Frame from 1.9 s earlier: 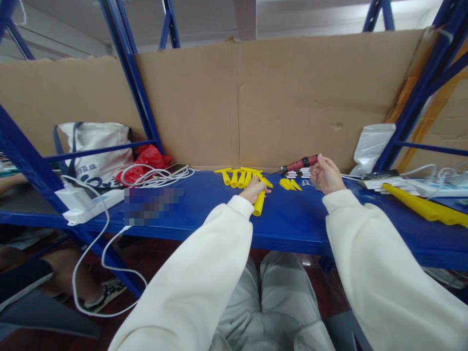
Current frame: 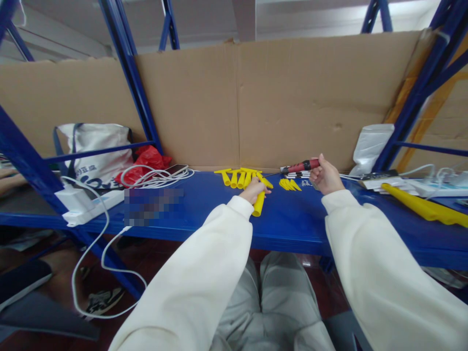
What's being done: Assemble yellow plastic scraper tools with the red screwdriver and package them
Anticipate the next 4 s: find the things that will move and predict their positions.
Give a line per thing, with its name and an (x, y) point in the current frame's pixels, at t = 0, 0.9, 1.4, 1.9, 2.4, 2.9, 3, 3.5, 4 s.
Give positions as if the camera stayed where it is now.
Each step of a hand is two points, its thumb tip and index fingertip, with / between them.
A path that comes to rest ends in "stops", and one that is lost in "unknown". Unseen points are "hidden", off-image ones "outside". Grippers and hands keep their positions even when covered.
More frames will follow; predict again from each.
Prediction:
right hand: (315, 149)/(314, 160) (313, 150)/(315, 160) (312, 152)/(319, 164) (308, 158)/(317, 167) (319, 157)/(325, 165) (316, 155)/(319, 168) (314, 155)/(318, 168) (310, 151)/(310, 161) (309, 153)/(312, 162)

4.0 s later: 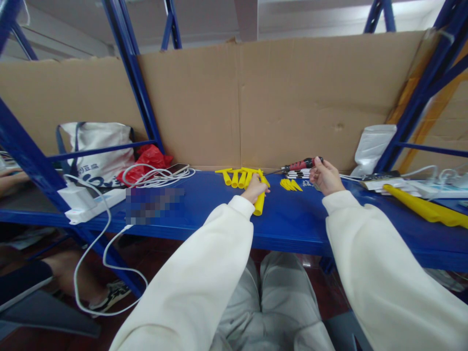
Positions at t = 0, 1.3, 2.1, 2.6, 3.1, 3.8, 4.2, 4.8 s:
red and black screwdriver: (301, 165) (282, 191) stops
yellow plastic scraper: (261, 197) (261, 197) (264, 195) (264, 194) (271, 189) (266, 193) stops
left hand: (267, 189)/(263, 174) (265, 187)/(263, 172) (271, 191)/(270, 177) (269, 191)/(272, 178) (273, 192)/(283, 181) (271, 185)/(271, 175) stops
right hand: (310, 153)/(313, 162) (288, 186)/(295, 191) (295, 186)/(297, 193) (314, 183)/(313, 179) (316, 189)/(308, 183) (314, 189)/(308, 183) (303, 177)/(300, 171) unknown

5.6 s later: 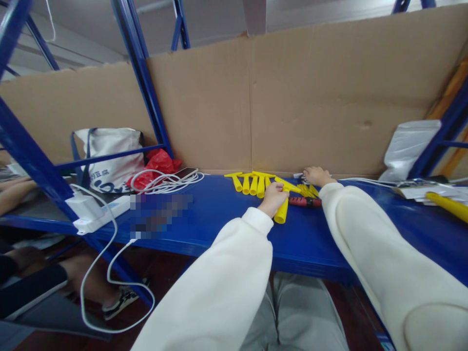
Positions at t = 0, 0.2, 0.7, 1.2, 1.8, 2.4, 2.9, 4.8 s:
black and white card sleeve: hidden hidden hidden hidden (297, 172) (309, 161) (292, 185) (296, 176)
left hand: (289, 195)/(288, 184) (290, 195)/(288, 184) (288, 194)/(287, 184) (289, 194)/(287, 184) (289, 194)/(287, 185) (283, 189)/(280, 182) (279, 179)/(281, 179) (279, 173)/(276, 179)
right hand: (303, 170)/(301, 173) (304, 170)/(301, 173) (295, 174)/(297, 173) (300, 176)/(298, 176) (301, 169)/(299, 170) (314, 154)/(311, 154) (291, 186)/(286, 187) (304, 181)/(298, 183)

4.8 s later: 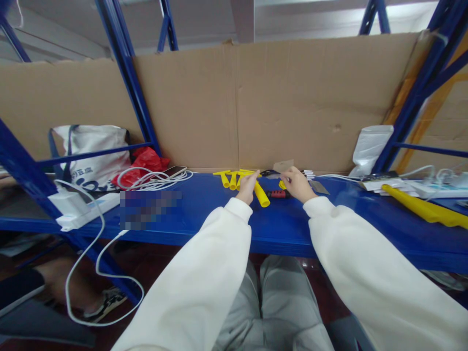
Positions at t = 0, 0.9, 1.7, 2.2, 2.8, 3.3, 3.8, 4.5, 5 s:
yellow plastic scraper: (260, 192) (258, 195) (256, 194) (255, 189) (249, 176) (245, 175) (247, 176) (275, 194) (273, 196)
left hand: (259, 169)/(256, 174) (258, 177)/(257, 172) (255, 177)/(254, 172) (251, 174)/(248, 171) (240, 169)/(236, 170) (236, 169)/(232, 171) (248, 163)/(246, 162) (258, 157)/(263, 161) (266, 173)/(257, 159)
right hand: (280, 175)/(276, 178) (274, 175)/(277, 162) (276, 176)/(280, 170) (285, 165)/(290, 171) (283, 168)/(288, 171) (289, 162)/(294, 167) (279, 170)/(286, 175) (278, 171)/(286, 175) (275, 172)/(284, 175)

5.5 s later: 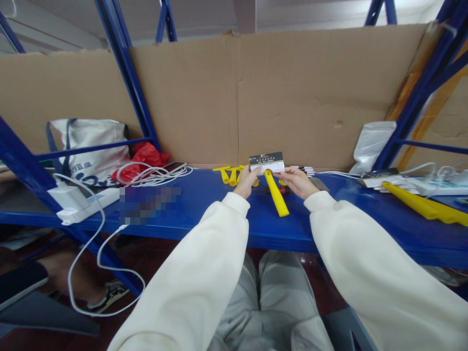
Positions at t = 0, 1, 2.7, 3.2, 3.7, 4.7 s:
yellow plastic scraper: (275, 192) (277, 198) (386, 189) (379, 187) (382, 190) (390, 197)
black and white card sleeve: (266, 163) (265, 174) (375, 166) (372, 177) stops
left hand: (263, 166)/(258, 165) (255, 171)/(248, 165) (256, 173)/(253, 170) (256, 174)/(253, 170) (258, 178)/(258, 174) (260, 186)/(261, 180)
right hand: (274, 173)/(281, 170) (273, 176)/(278, 168) (371, 175)/(367, 171) (375, 186)/(367, 186) unknown

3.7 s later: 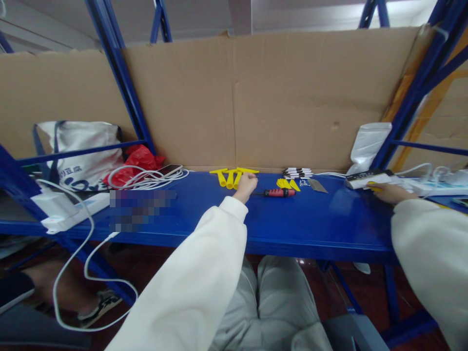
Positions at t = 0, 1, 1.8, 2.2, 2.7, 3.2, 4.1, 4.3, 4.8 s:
yellow plastic scraper: (381, 191) (390, 199) stops
yellow plastic scraper: (250, 176) (251, 178) (275, 170) (278, 175) (274, 176) (266, 180) stops
left hand: (256, 181)/(256, 177) (258, 189)/(259, 182) (263, 168)/(260, 166) (267, 174)/(259, 171) (265, 187)/(268, 181) (266, 183)/(264, 183) (266, 186)/(264, 186) stops

